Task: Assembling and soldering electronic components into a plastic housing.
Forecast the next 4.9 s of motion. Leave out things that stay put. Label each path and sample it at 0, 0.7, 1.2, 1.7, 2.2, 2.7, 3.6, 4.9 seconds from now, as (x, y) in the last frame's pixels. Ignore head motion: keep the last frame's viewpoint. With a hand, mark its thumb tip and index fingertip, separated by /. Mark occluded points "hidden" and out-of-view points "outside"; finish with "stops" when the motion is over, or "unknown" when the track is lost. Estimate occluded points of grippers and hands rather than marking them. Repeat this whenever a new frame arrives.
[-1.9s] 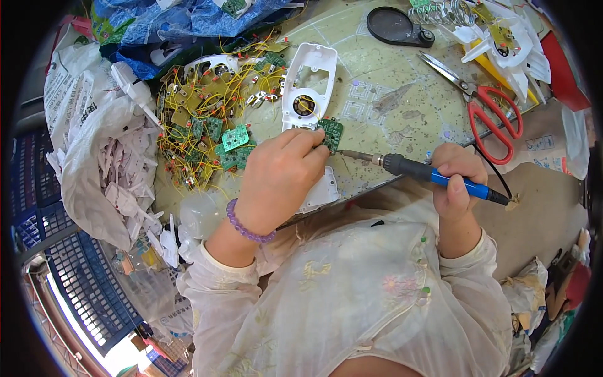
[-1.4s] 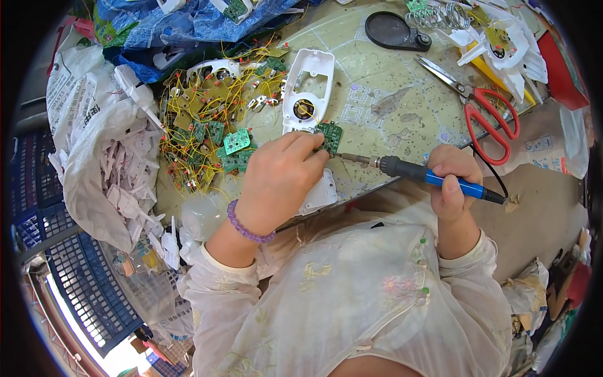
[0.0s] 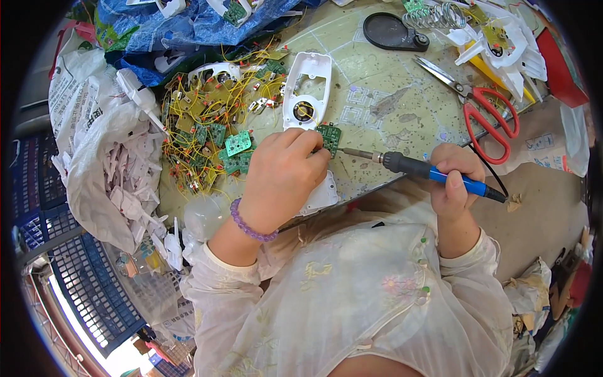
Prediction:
blue soldering iron: (425, 171) (564, 98) (465, 14) (454, 17) stops
white plastic housing with speaker: (306, 99) (310, 96) (305, 95) (306, 97) (306, 97) (307, 96) (305, 107) (274, 122)
small green circuit board: (329, 139) (329, 135) (326, 135) (327, 136) (327, 138) (329, 137) (326, 140) (294, 171)
left hand: (319, 164)/(322, 158) (323, 158)/(319, 159) (319, 156)/(320, 153) (320, 158)/(320, 154) (321, 159)/(322, 154) (322, 159)/(322, 153) (286, 162)/(281, 158) (282, 170)/(256, 129)
right hand: (451, 178)/(443, 165) (566, 87)/(560, 94) (433, 6)/(443, 13) (350, 127)/(354, 117) (343, 139)/(347, 129) (343, 142)/(346, 131) (326, 88)/(298, 75) (297, 160)/(302, 136)

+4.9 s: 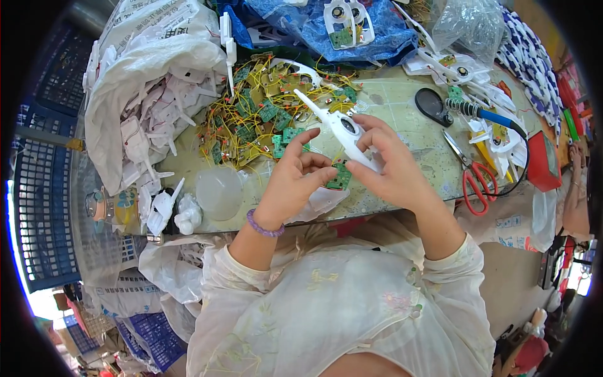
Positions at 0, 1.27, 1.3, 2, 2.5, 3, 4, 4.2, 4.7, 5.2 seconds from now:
white plastic housing with speaker: (347, 132) (309, 178) (306, 181) (304, 186) (162, 206) (200, 257) hidden hidden hidden hidden
white plastic battery box: (323, 201) hidden hidden hidden (172, 158) (229, 262) hidden hidden hidden hidden
white plastic battery box: hidden hidden hidden hidden hidden hidden (235, 139) (344, 195) (353, 198) (350, 198)
white plastic housing with speaker: (343, 21) (343, 21) (343, 21) (343, 21) (343, 21) (343, 21) (343, 21) (343, 21) (345, 22) (346, 152)
small green circuit board: (341, 38) (341, 38) (341, 38) (341, 38) (341, 38) (341, 38) (341, 38) (341, 38) (352, 41) (376, 156)
left hand: (332, 172)/(315, 132) (291, 203)/(288, 186) (290, 202)/(285, 185) (311, 206)/(294, 152) (191, 212)/(148, 198) (180, 254)/(187, 248) (238, 167)/(214, 126) (326, 210)/(341, 165) (347, 218)/(356, 184) (335, 202)/(345, 180)
right hand: (351, 167)/(362, 151) (338, 200)/(320, 147) (336, 200)/(314, 149) (331, 197)/(303, 162) (381, 192)/(385, 152) (398, 192)/(408, 155) (381, 163)/(382, 140) (365, 54)/(365, 48) (361, 24)/(363, 18) (365, 138)/(359, 132)

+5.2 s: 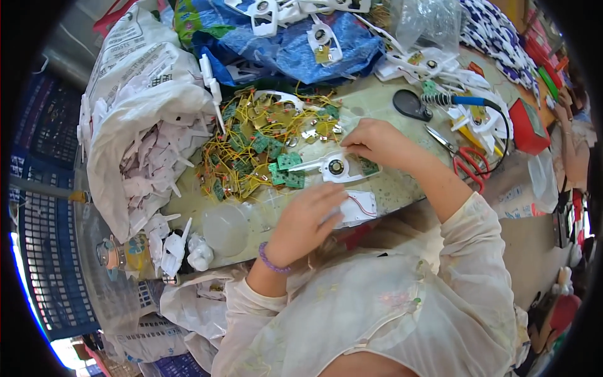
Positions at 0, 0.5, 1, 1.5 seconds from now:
white plastic housing with speaker: (339, 168) (343, 171) (344, 171) (355, 162)
small green circuit board: (368, 166) (367, 157) (359, 155) (352, 173)
left hand: (338, 217)/(343, 194) (314, 185)/(324, 172) (331, 178)/(329, 158) (340, 185)/(342, 177)
right hand: (355, 151)/(348, 147) (364, 170)/(370, 153) (360, 165)/(352, 137) (366, 174)/(361, 162)

